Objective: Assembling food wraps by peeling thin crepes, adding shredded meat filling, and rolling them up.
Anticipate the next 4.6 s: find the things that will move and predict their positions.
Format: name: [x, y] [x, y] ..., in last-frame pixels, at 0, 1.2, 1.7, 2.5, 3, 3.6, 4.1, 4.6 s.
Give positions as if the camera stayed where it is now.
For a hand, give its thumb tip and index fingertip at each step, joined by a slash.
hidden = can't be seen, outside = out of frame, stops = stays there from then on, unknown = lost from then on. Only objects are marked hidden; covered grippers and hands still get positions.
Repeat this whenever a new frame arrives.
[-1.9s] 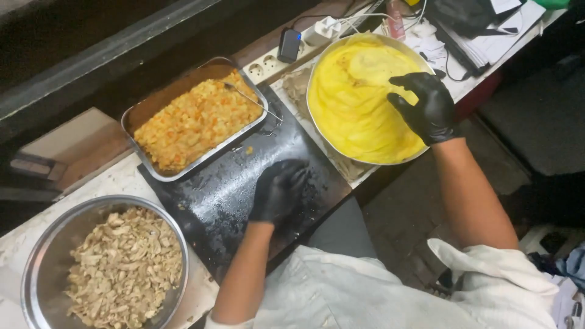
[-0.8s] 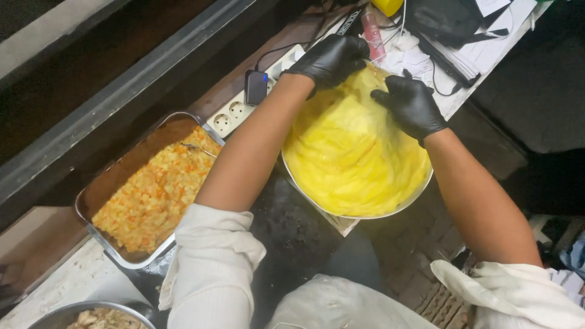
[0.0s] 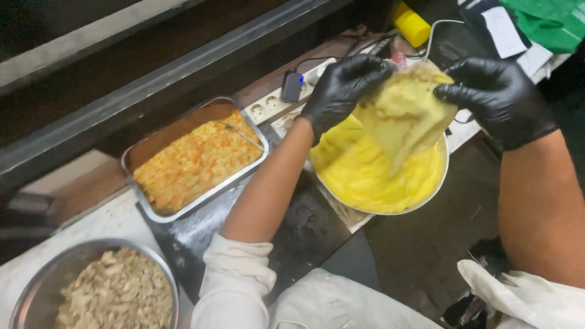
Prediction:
thin yellow crepe: [405, 114] [238, 254] [240, 257] [237, 255] [238, 253] [237, 260] [245, 239] [252, 265]
left hand: [386, 78]/[389, 69] [256, 295]/[255, 280] [229, 290]/[220, 274] [201, 273]/[196, 277] [241, 288]/[234, 278] [228, 290]/[223, 284] [288, 232]/[294, 230] [267, 237]/[271, 238]
right hand: [438, 94]/[440, 78] [286, 242]/[280, 241] [285, 262]/[276, 251] [289, 262]/[276, 252] [283, 262]/[276, 254] [433, 267]/[416, 236] [314, 267]/[310, 254] [259, 266]/[264, 247]

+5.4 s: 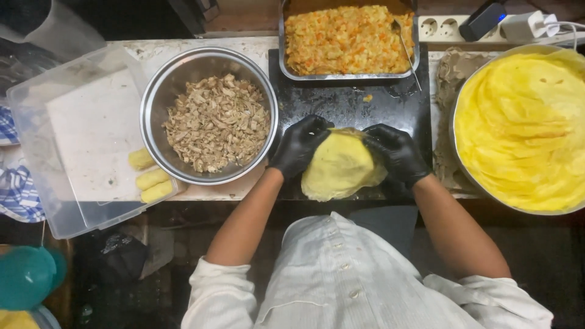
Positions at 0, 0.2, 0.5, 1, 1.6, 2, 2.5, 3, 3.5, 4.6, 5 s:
thin yellow crepe: [341, 164] [344, 150] [343, 146] stops
portion of orange vegetable filling: hidden hidden hidden hidden hidden hidden [329, 62] [357, 46] [333, 68] [334, 141] [335, 166]
left hand: [331, 133]/[329, 127] [333, 112]/[332, 107] [334, 111]/[329, 101] [321, 189]/[328, 172] [310, 106]/[302, 82] [309, 103]/[306, 81] [301, 99]/[302, 78] [306, 101]/[303, 80] [308, 101]/[304, 80] [333, 168]/[333, 149] [337, 171]/[336, 157]
right hand: [361, 142]/[362, 133] [362, 123]/[363, 114] [362, 115]/[364, 104] [369, 179]/[362, 165] [343, 64]/[338, 37] [336, 68]/[333, 48] [328, 75]/[324, 60] [345, 60]/[351, 37] [337, 82]/[333, 69] [334, 173]/[329, 159] [341, 174]/[339, 161]

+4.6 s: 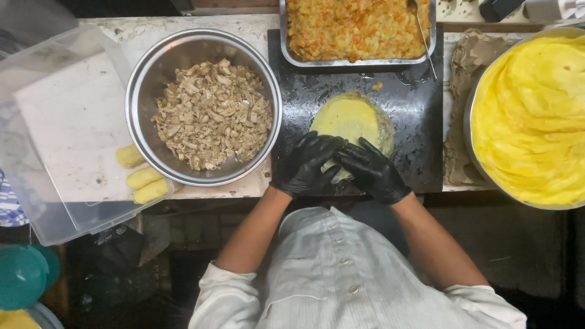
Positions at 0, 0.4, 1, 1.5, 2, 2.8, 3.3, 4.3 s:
portion of orange vegetable filling: [343, 135] [343, 162] [343, 161] [349, 158] [343, 158] [344, 159] [347, 161] [349, 159]
left hand: [342, 164]/[343, 145] [345, 167]/[344, 152] [342, 182]/[343, 158] [341, 165]/[344, 154] [338, 166]/[335, 146] [340, 167]/[338, 151] [344, 171]/[345, 152] [345, 170]/[348, 145]
right hand: [342, 169]/[338, 155] [350, 170]/[349, 157] [345, 165]/[348, 160] [354, 64]/[349, 50] [377, 128]/[369, 110] [355, 161]/[352, 154] [355, 170]/[350, 159] [360, 167]/[360, 155]

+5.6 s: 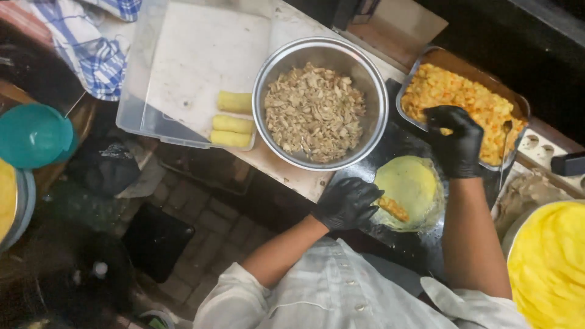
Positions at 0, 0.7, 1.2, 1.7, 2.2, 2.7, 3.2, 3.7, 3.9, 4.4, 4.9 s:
bunch of shredded chicken: hidden [311, 128] [326, 111] [390, 131] [407, 197] [411, 200] [416, 199] [415, 209] [421, 209] [420, 203] [417, 204]
left hand: [377, 208]/[380, 192] [378, 202]/[375, 189] [378, 204]/[377, 192] [378, 205]/[383, 190] [397, 202]/[407, 184] [403, 198]/[409, 196] [408, 197]/[413, 192] [416, 212]/[426, 201] [417, 211]/[430, 203] [417, 201]/[419, 193] [416, 201]/[417, 193]
right hand: [426, 121]/[426, 112] [315, 132]/[312, 126] [318, 119]/[315, 103] [388, 143]/[393, 126] [410, 203]/[406, 186] [417, 210]/[418, 197] [422, 213]/[423, 205] [415, 213]/[427, 207] [420, 212]/[430, 207] [430, 211]/[442, 204] [420, 215]/[427, 203]

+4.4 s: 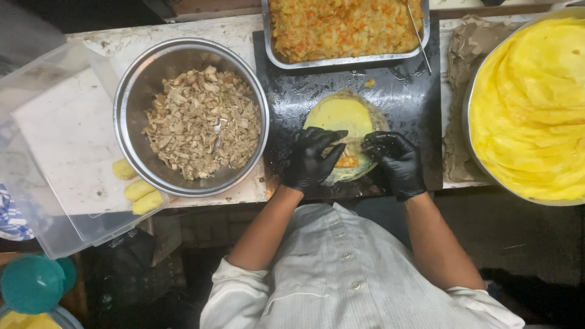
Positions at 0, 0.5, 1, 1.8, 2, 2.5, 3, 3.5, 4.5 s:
bunch of shredded chicken: [350, 145] [348, 148] [338, 147] [332, 147] stops
left hand: [346, 146]/[343, 138] [345, 147]/[340, 139] [333, 146]/[330, 136] [332, 150]/[329, 142] [333, 149]/[329, 141] [333, 148]/[330, 140] [331, 150]/[328, 142] [330, 150]/[326, 143] [332, 152]/[331, 144]
right hand: [365, 147]/[373, 132] [359, 155]/[358, 140] [358, 159]/[352, 145] [345, 159]/[340, 153] [344, 161]/[339, 155] [341, 164]/[336, 161] [342, 168]/[335, 159] [344, 168]/[339, 157] [342, 163]/[338, 154]

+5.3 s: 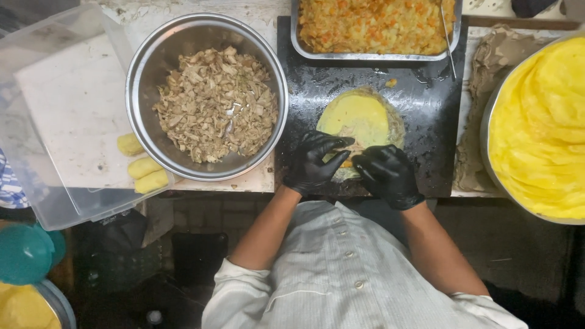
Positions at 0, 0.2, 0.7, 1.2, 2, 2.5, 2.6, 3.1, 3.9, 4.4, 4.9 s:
left hand: [350, 152]/[348, 143] [350, 154]/[351, 146] [348, 154]/[349, 146] [347, 158]/[346, 149] [356, 156]/[352, 126] [352, 165]/[352, 140] [347, 163]/[347, 140] [349, 161]/[349, 148] [343, 175]/[346, 163] [345, 180]/[346, 171] [355, 182]/[344, 173]
right hand: [357, 169]/[354, 162] [365, 164]/[364, 154] [361, 166]/[358, 152] [362, 166]/[368, 147] [364, 161]/[362, 152] [359, 166]/[362, 151] [359, 168]/[365, 151] [360, 158]/[355, 149] [366, 169]/[369, 156] [353, 181]/[359, 171] [360, 178]/[359, 156]

